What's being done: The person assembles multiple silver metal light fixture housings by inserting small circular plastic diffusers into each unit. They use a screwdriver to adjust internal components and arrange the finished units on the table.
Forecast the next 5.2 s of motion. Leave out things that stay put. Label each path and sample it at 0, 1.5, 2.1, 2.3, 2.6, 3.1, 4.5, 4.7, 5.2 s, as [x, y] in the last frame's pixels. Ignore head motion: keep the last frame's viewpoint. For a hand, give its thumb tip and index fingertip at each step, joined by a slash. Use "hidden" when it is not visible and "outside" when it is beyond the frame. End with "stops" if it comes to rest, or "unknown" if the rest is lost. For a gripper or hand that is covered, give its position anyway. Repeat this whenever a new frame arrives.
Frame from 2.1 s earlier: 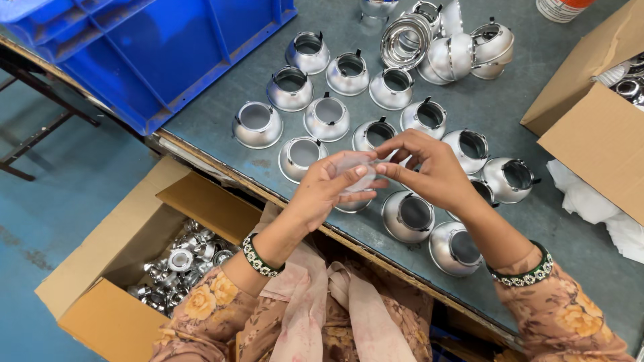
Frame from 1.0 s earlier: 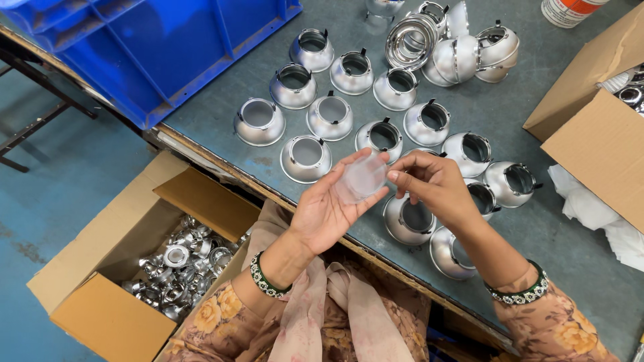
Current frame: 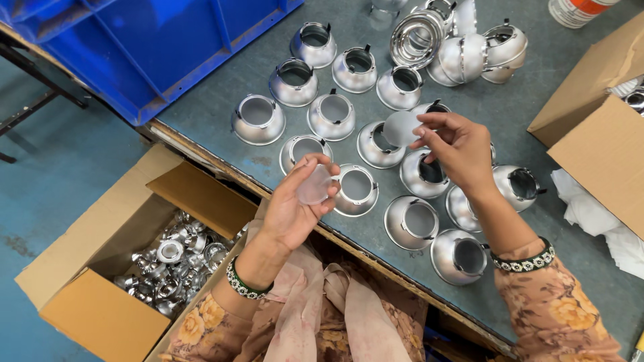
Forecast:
frosted plastic diffuser disc: [401, 129] [387, 131] [388, 131] [387, 131] [389, 135] [380, 134] stops
frosted plastic diffuser disc: hidden hidden hidden hidden hidden [383, 162] [291, 66] stops
frosted plastic diffuser disc: [313, 185] hidden hidden hidden hidden [364, 176] hidden hidden hidden
left hand: [309, 161]/[323, 162] [361, 137]/[377, 127] [361, 142]/[369, 135] [364, 145]/[368, 139] [365, 141]/[377, 132] [361, 145]/[395, 149] [275, 67]/[276, 63] stops
right hand: [422, 130]/[419, 118] [413, 137]/[402, 128] [425, 148]/[402, 137] [413, 143]/[402, 138] [414, 145]/[402, 141] [394, 163]/[394, 142] [302, 55]/[297, 50] [301, 56]/[294, 48] [304, 66]/[292, 50]

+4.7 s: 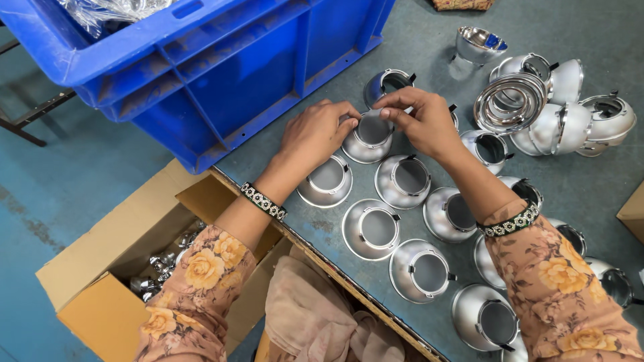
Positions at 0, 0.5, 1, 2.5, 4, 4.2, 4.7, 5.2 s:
frosted plastic diffuser disc: hidden hidden hidden [541, 278] [509, 256] [510, 256] [505, 251] [510, 258]
left hand: [356, 123]/[355, 118] [360, 124]/[354, 117] [350, 130]/[359, 119] [516, 283]/[528, 262] [474, 258]/[486, 240] [473, 257]/[481, 235] [470, 256]/[488, 228] [471, 258]/[494, 230]
right hand: [382, 113]/[376, 104] [384, 123]/[375, 106] [389, 133]/[378, 122] [543, 279]/[540, 258] [523, 265]/[526, 266] [522, 264]/[526, 267] [509, 267]/[517, 266] [522, 285]/[533, 270]

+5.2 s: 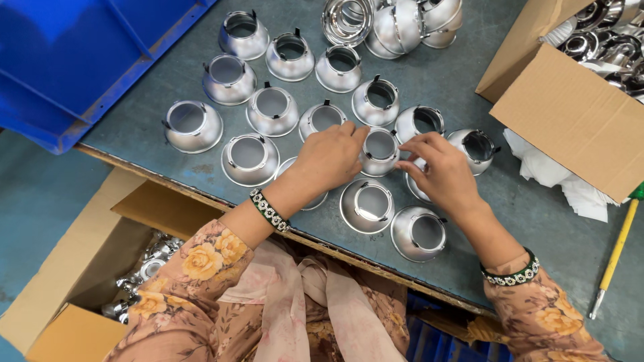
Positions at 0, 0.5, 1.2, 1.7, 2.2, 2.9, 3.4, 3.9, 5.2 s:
frosted plastic diffuser disc: hidden hidden hidden hidden hidden [386, 158] [418, 147] [447, 151] [438, 179]
left hand: [355, 160]/[365, 127] [355, 159]/[365, 125] [353, 159]/[371, 129] [352, 158]/[367, 134] [356, 150]/[363, 137] [389, 106]/[432, 125] [419, 126]/[444, 137] [453, 172]/[458, 132] [424, 203]/[452, 153]
right hand: [397, 167]/[403, 149] [391, 172]/[402, 150] [394, 167]/[398, 154] [395, 171]/[398, 156] [400, 171]/[395, 158] [393, 186]/[419, 148] [438, 153]/[449, 133] [472, 154]/[471, 141] [458, 169]/[456, 161]

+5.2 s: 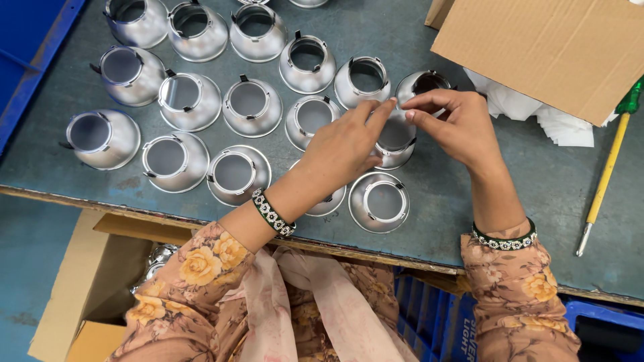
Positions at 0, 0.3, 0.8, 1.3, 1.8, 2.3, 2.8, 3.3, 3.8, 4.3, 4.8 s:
left hand: [378, 164]/[392, 99] [380, 162]/[395, 101] [380, 161]/[389, 114] [381, 160]/[387, 125] [375, 167]/[380, 141] [332, 217]/[337, 182] [338, 292]/[348, 284] [338, 271]/[347, 268] [328, 262]/[333, 257] [326, 258]/[331, 257] [325, 255]/[329, 257]
right hand: [408, 115]/[406, 106] [409, 116]/[406, 105] [411, 119]/[404, 105] [416, 124]/[406, 124] [410, 118]/[407, 117] [458, 150]/[453, 141] [455, 221]/[453, 219] [466, 216]/[468, 216] [595, 44]/[606, 34] [526, 101]/[536, 87] [505, 139]/[521, 113]

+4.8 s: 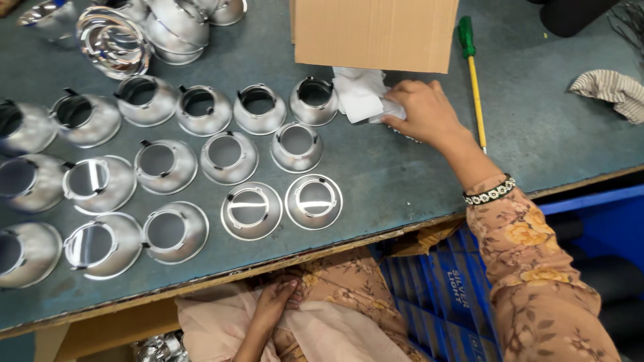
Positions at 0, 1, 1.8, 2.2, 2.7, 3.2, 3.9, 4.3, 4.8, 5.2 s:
frosted plastic diffuser disc: hidden [299, 299] [276, 276] [283, 280] [236, 312] [47, 156] outside outside outside outside
small stack of frosted diffuser discs: [390, 110] [288, 309] hidden hidden hidden hidden hidden hidden hidden hidden
left hand: [293, 283]/[299, 284] [269, 295]/[285, 278] [266, 307]/[206, 278] [231, 306]/[224, 294] outside outside outside outside outside outside
right hand: [385, 121]/[388, 97] [294, 310]/[300, 297] [291, 278]/[276, 272] [293, 278]/[279, 276] [265, 281]/[250, 268] [56, 147]/[51, 132] outside outside outside outside

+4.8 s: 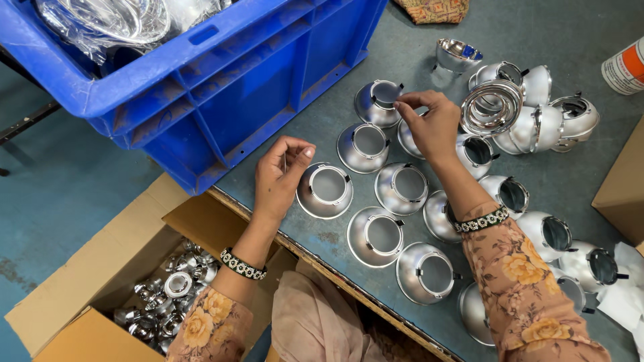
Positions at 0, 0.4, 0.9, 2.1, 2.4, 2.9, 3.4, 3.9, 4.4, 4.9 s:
frosted plastic diffuser disc: hidden hidden hidden hidden hidden hidden [451, 316] [484, 231] [435, 123] [431, 122]
small stack of frosted diffuser discs: hidden hidden hidden hidden [384, 299] [425, 355] [439, 317] hidden hidden hidden
left hand: [311, 150]/[312, 150] [313, 151]/[312, 151] [313, 152]/[312, 151] [271, 143]/[277, 142] [335, 248]/[395, 235] [401, 306]/[453, 286] [438, 301]/[454, 277] [362, 215]/[366, 190] [293, 155]/[290, 147] [297, 155]/[296, 151]
right hand: [398, 104]/[403, 98] [399, 108]/[398, 99] [405, 114]/[396, 107] [458, 196]/[476, 156] [445, 338]/[452, 306] outside [471, 330]/[468, 313] [506, 239]/[509, 240] [449, 135]/[458, 138] [448, 133]/[456, 133]

